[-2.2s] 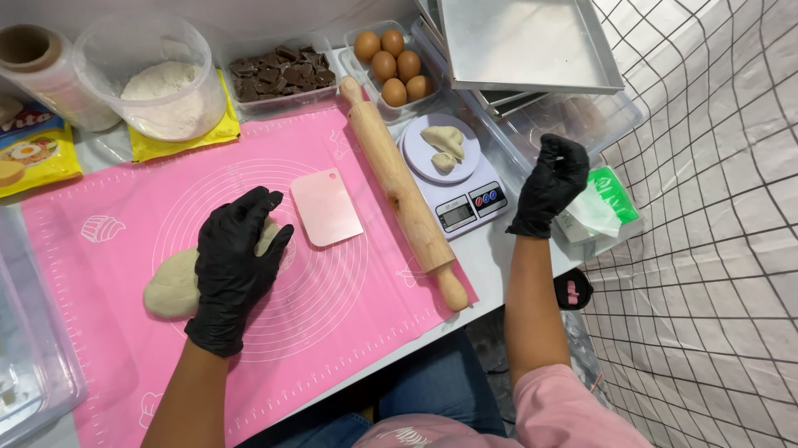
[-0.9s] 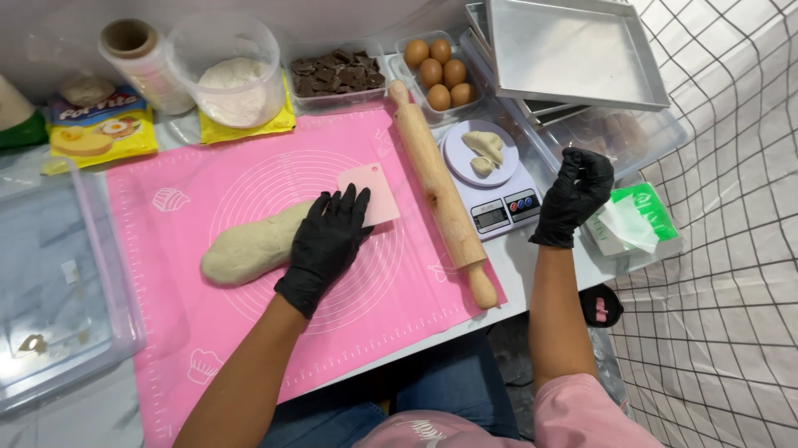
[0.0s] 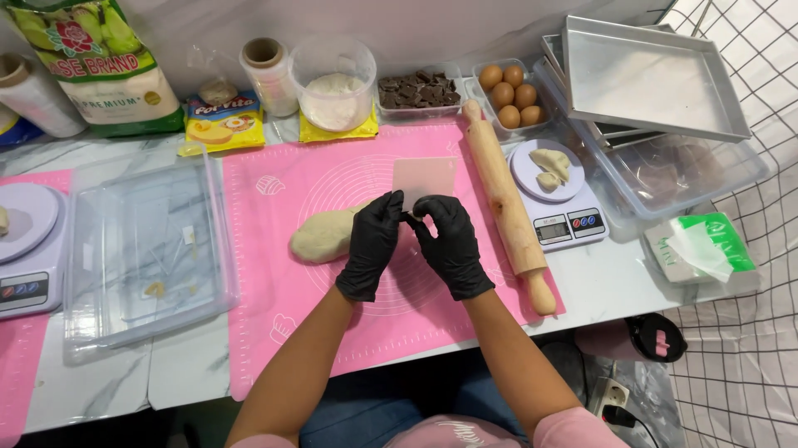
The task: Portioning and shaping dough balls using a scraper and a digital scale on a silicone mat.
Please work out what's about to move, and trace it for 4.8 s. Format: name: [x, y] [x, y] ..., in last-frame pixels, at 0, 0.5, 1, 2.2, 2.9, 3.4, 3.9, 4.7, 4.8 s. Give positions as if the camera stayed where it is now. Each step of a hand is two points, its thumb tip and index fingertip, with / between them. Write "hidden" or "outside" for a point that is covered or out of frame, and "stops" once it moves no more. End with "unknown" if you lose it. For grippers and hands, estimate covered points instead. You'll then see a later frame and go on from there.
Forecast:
pink plastic dough scraper: [424, 178] [372, 170] [368, 168] [354, 161] stops
dough portion ball: [550, 167] [550, 167] [550, 167] [595, 157] [414, 157] [434, 178] [430, 158] [410, 154] [404, 151]
left hand: [401, 200]/[400, 190] [341, 170]/[333, 154] [351, 176]/[343, 164] [354, 188]/[332, 161] [353, 174]/[339, 145] [380, 185]/[377, 158] [378, 180]/[378, 151] [377, 176]/[378, 151] [376, 173]/[375, 149]
right hand: [409, 215]/[414, 208] [405, 238]/[404, 224] [498, 216]/[504, 193] [598, 147]/[599, 123] [416, 144]/[411, 128] [451, 142]/[437, 169] [441, 140]/[419, 135] [435, 142]/[417, 131] [422, 148]/[412, 131]

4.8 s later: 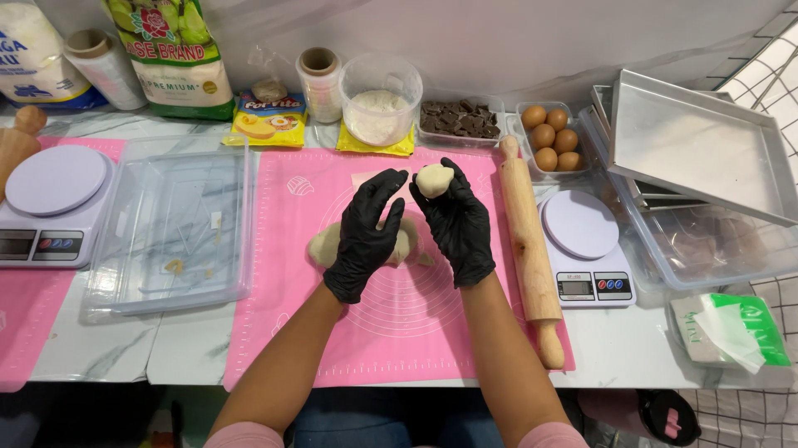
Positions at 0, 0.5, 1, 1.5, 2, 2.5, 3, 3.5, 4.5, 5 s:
dough portion ball: [434, 180] [390, 207] [387, 232] [407, 227] [428, 223] [409, 224] [410, 220] [411, 215] [177, 148] [188, 164]
left hand: [402, 199]/[404, 176] [407, 188]/[405, 167] [382, 196]/[414, 215] [377, 192]/[407, 192] [384, 197]/[426, 192] [410, 202]/[415, 195] [381, 193]/[417, 194] [409, 194]/[409, 184] [199, 141]/[156, 121] [265, 195]/[244, 195]
right hand: [452, 182]/[445, 162] [393, 221]/[392, 188] [443, 185]/[429, 172] [394, 215]/[390, 197] [459, 188]/[432, 211] [444, 187]/[426, 179] [416, 202]/[409, 196] [456, 178]/[426, 183] [443, 187]/[423, 184] [444, 183]/[424, 180]

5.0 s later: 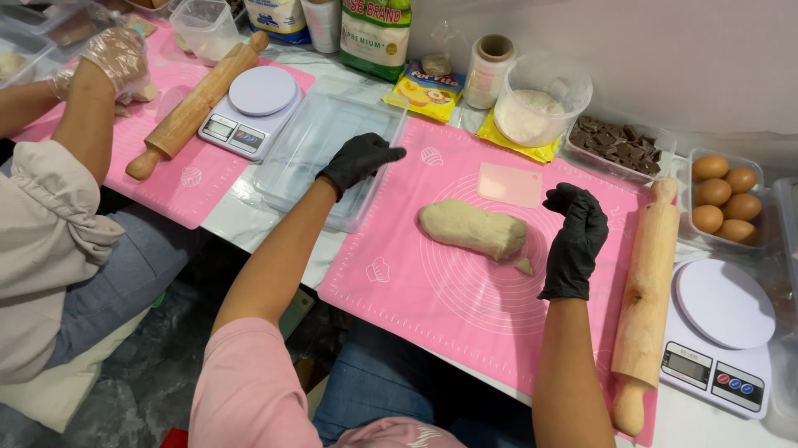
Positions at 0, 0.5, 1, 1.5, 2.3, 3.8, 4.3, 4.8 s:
small dough scrap: [524, 266] [524, 266] [524, 266] [524, 266] [524, 266] [738, 298] stops
large dough log: [473, 228] [473, 228] [473, 228] [473, 228] [473, 228] [495, 238] [495, 234] [486, 232]
left hand: [404, 152]/[385, 148] [382, 121]/[372, 109] [339, 103]/[344, 97] [352, 93]/[339, 80] [454, 119]/[453, 103] [499, 226]/[503, 213] [504, 219]/[507, 216] [504, 225]/[501, 217]
right hand: [582, 195]/[561, 186] [578, 194]/[558, 184] [580, 194]/[562, 184] [570, 193]/[553, 186] [570, 224]/[564, 223] [740, 301]/[744, 298] [639, 220]/[641, 210] [513, 202]/[517, 169]

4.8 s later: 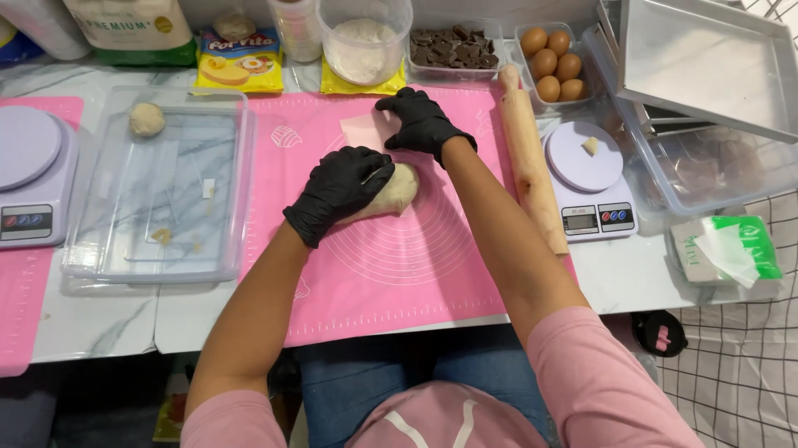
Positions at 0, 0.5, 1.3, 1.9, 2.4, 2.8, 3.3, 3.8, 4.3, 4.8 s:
pink plastic dough scraper: [368, 131] [369, 130] [412, 144] [401, 152] [399, 158] [400, 154] [399, 156] [399, 161] [460, 153] [475, 153]
right hand: [388, 145]/[375, 111] [380, 160]/[384, 113] [412, 163]/[435, 118] [402, 172]/[422, 133] [400, 196]/[418, 152] [403, 180]/[417, 145] [398, 181]/[413, 149] [400, 189]/[413, 158] [456, 162]/[481, 139] [410, 189]/[413, 147]

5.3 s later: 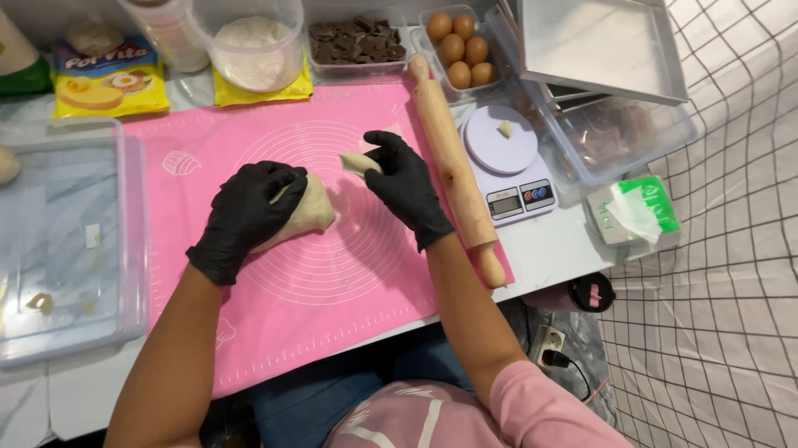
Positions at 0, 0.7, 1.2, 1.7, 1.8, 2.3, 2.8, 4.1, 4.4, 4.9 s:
pink plastic dough scraper: [389, 139] [389, 139] [389, 139] [389, 139] [389, 139] [381, 153] [349, 166] [307, 164] [308, 162] [325, 184]
thick dough slice: [360, 163] [501, 134] [508, 137] stops
right hand: [369, 175]/[368, 137] [513, 143]/[513, 126] [624, 128]/[628, 112] [436, 197]/[434, 187] [381, 207]/[383, 169] [364, 187]/[398, 119] [345, 166]/[371, 129] [312, 191]/[326, 147] [317, 184]/[319, 140] [331, 202]/[341, 164]

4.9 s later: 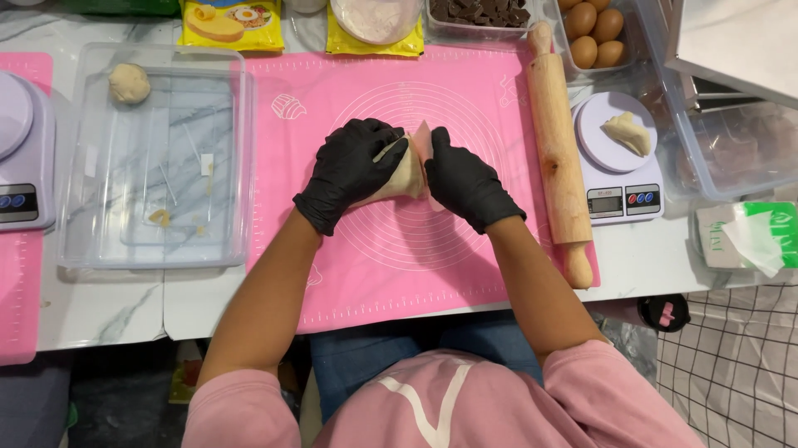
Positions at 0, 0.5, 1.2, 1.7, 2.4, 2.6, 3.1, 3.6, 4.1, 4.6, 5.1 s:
pink plastic dough scraper: [425, 152] [498, 132] [503, 136] stops
thin dough slice: hidden [444, 147] [481, 153] [606, 136] [610, 145] [610, 145] [610, 145] [602, 138] [626, 119] [633, 110] [624, 119]
right hand: [428, 171]/[442, 133] [501, 130]/[529, 100] [473, 157]/[485, 132] [612, 150]/[620, 137] [759, 182]/[770, 167] [760, 186]/[769, 174] [611, 189]/[614, 179] [614, 144]/[614, 132] [628, 126]/[636, 113] [647, 114]/[648, 101] [680, 108]/[670, 98]

